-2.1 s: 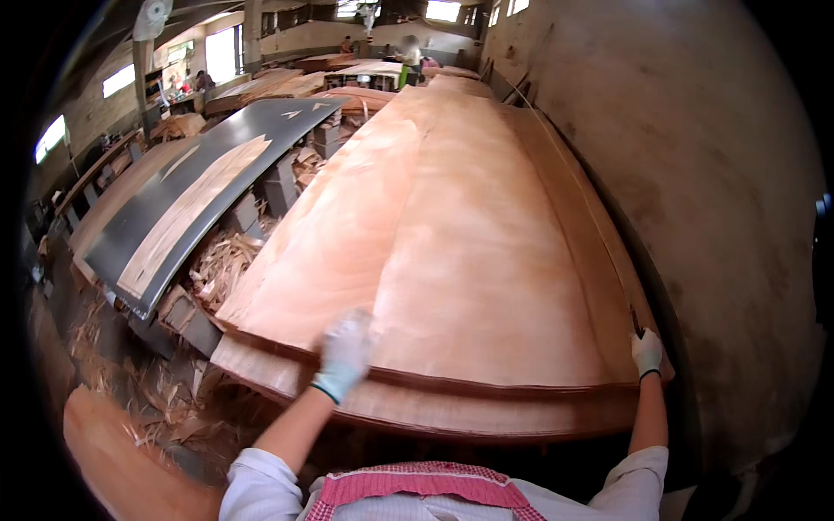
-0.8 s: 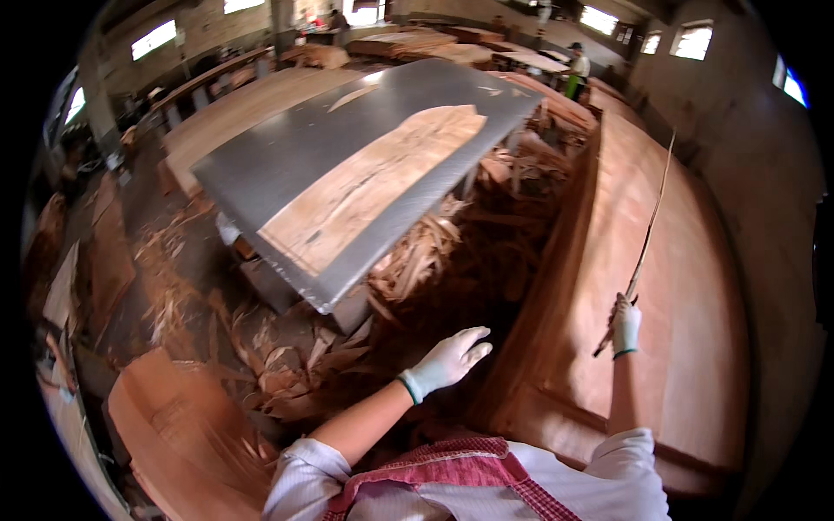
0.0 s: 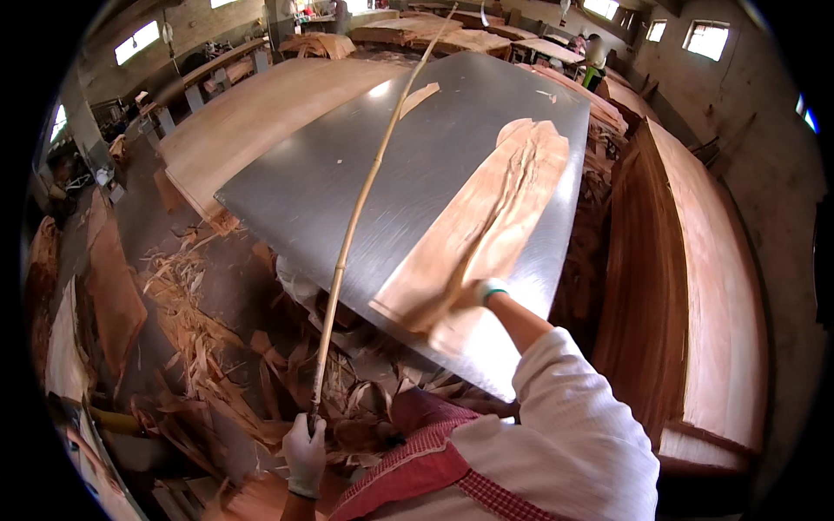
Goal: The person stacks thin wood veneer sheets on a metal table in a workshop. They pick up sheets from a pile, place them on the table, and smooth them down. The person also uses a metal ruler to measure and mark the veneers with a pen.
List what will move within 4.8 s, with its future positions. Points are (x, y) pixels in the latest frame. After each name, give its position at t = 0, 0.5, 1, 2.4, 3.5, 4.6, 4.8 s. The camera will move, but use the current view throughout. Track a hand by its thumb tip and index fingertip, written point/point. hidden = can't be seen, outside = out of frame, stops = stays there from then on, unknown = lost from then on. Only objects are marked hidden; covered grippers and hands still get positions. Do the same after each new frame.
long bamboo stick: (365, 190) (261, 156) (204, 140) (219, 164) hidden (179, 165) (165, 163)
narrow cracked veneer piece: (489, 228) (409, 287) (276, 182) (214, 192) (203, 171) (203, 171) hidden
large split veneer sheet: (267, 120) (267, 120) (267, 120) (267, 120) (237, 147) (232, 142) (234, 138)
small black knife: hidden hidden hidden hidden (191, 178) (193, 151) (189, 143)
left hand: (320, 419)/(314, 429) (225, 327)/(225, 329) (165, 272)/(165, 274) (187, 199)/(186, 201) (187, 211)/(187, 213) (169, 189)/(175, 185) (169, 188)/(173, 188)
right hand: (478, 298)/(479, 295) (489, 256)/(494, 262) (255, 233)/(257, 234) (202, 231)/(208, 235) (190, 180)/(192, 181) (192, 153)/(191, 153) (188, 145)/(188, 146)

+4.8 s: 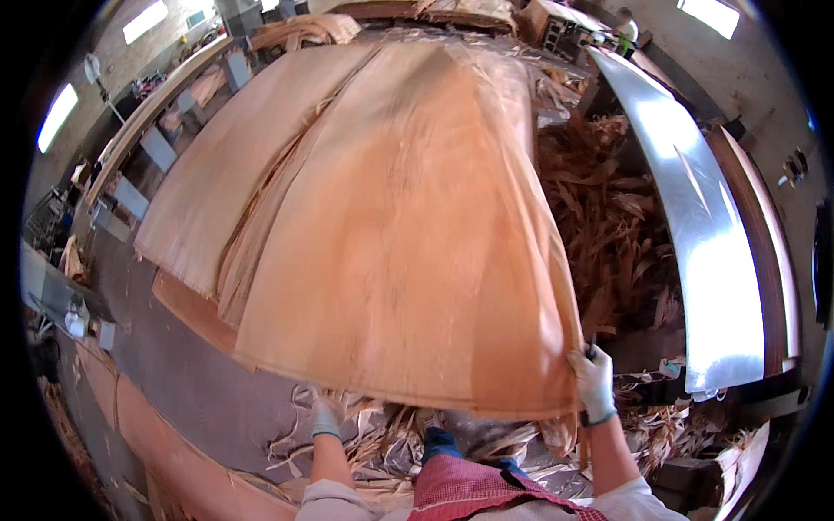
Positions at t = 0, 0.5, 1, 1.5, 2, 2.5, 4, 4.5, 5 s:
long bamboo stick: (582, 436) hidden hidden hidden hidden hidden (741, 386) (747, 313) (736, 223)
large split veneer sheet: (410, 221) (666, 337) (709, 286) (717, 261) (714, 274) (728, 268) (721, 263) (730, 288) (730, 288)
small black knife: (589, 352) (713, 430) (769, 372) (776, 346) (766, 341) (748, 370) (751, 393) (751, 433) (746, 474)
left hand: (350, 398)/(346, 385) (409, 452)/(404, 439) (631, 385)/(629, 375) (707, 349)/(706, 345) (713, 368)/(709, 365) (693, 393)/(692, 392) (714, 378)/(712, 364) (747, 358)/(741, 359) (741, 345)/(738, 334)
right hand: (572, 353)/(570, 353) (704, 435)/(702, 439) (763, 375)/(762, 379) (773, 348)/(772, 350) (765, 342)/(764, 343) (747, 371)/(747, 371) (750, 398)/(752, 398) (743, 377)/(741, 371) (734, 452)/(731, 454)

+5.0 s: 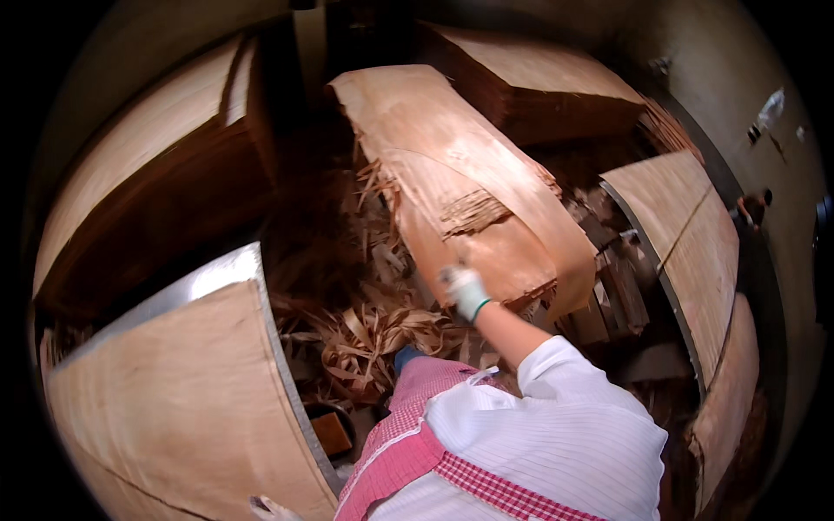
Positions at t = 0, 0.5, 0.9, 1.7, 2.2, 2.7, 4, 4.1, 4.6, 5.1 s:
pinkish veneer strip: (463, 156) (473, 127) (471, 104) (184, 123) (92, 177) hidden (62, 350) (62, 355) (71, 367) (60, 359)
small black knife: (493, 225) (588, 205) (620, 158) (217, 40) (98, 161) hidden (66, 380) (72, 387) (70, 369) (61, 394)
left hand: (266, 498)/(252, 500) (377, 222)/(366, 200) (456, 182)/(463, 171) (128, 192)/(126, 181) (76, 237)/(68, 237) unknown
right hand: (432, 283)/(433, 281) (580, 194)/(574, 201) (585, 138)/(606, 135) (211, 35)/(212, 39) (86, 163)/(88, 167) unknown

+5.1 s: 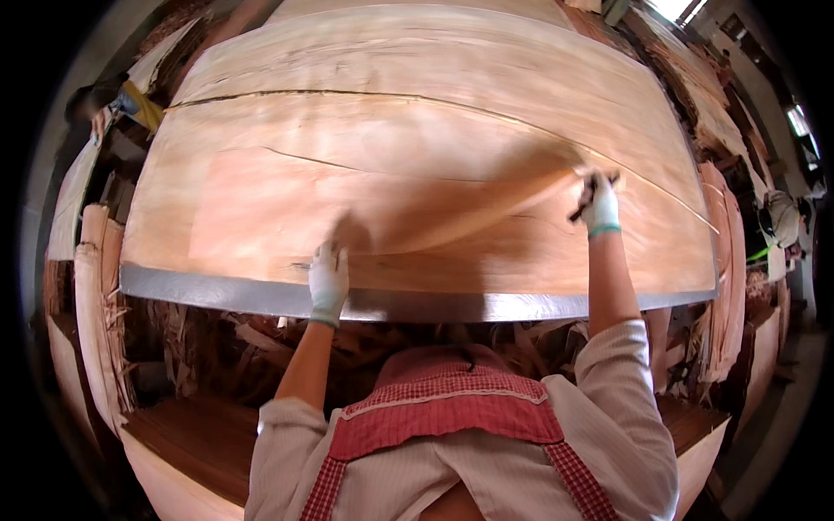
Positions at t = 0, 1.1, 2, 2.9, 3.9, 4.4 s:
pinkish veneer strip: (397, 215) (430, 246) (413, 245) (363, 238) (310, 169) (360, 39)
small black knife: (590, 198) (612, 286) (486, 260) (480, 267) (531, 155) (558, 84)
left hand: (346, 251)/(334, 238) (298, 272)/(300, 273) (303, 271)/(293, 257) (238, 267)/(240, 270) (330, 253)/(367, 211) (138, 137)/(148, 124)
right hand: (597, 169)/(594, 178) (604, 269)/(600, 280) (491, 269)/(496, 254) (477, 272)/(485, 271) outside (564, 47)/(562, 54)

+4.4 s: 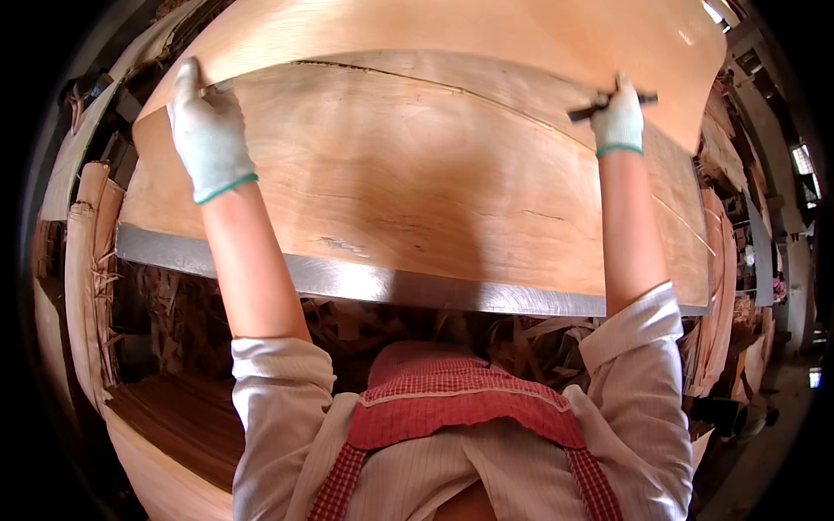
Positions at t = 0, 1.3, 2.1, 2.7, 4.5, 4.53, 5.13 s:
pinkish veneer strip: (437, 23) (457, 235) (418, 232) (455, 252) stops
small black knife: (610, 106) (579, 293) (426, 240) (346, 283) (611, 325) (610, 340) (608, 183)
left hand: (186, 68)/(197, 59) (307, 242)/(293, 248) (242, 218)/(240, 199) (257, 211)/(243, 199) (548, 233)/(548, 214) (546, 234)/(546, 214) (551, 235)/(550, 225)
right hand: (621, 74)/(617, 80) (585, 286)/(574, 285) (425, 243)/(432, 242) (349, 299)/(353, 291) (611, 331)/(615, 326) (608, 343)/(612, 338) (607, 192)/(609, 188)

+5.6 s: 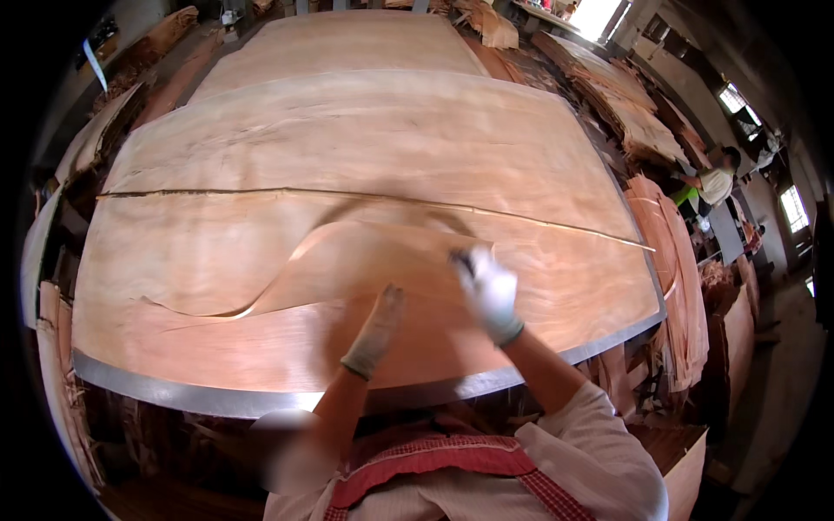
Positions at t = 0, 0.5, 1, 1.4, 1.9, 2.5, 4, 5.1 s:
thin curved veneer offcut: (332, 241) (128, 297) (199, 517) (188, 474) hidden hidden hidden hidden
small black knife: (463, 263) (288, 376) (283, 372) (287, 376) (248, 342) (84, 126) (192, 428) (193, 379)
white paper tape strip: (95, 65) (95, 65) (95, 65) (95, 65) (95, 60) (76, 138) (162, 410) (180, 409)
left hand: (403, 306)/(400, 290) (93, 336)/(107, 344) (180, 510)/(179, 508) (152, 418)/(160, 420) (108, 65)/(116, 61) (122, 230)/(131, 230) (150, 390)/(150, 386) (176, 391)/(176, 371)
right hand: (458, 267)/(463, 259) (288, 379)/(298, 370) (286, 378)/(295, 369) (286, 380)/(297, 372) (235, 318)/(246, 330) (76, 117)/(81, 120) (188, 430)/(194, 429) (195, 384)/(199, 383)

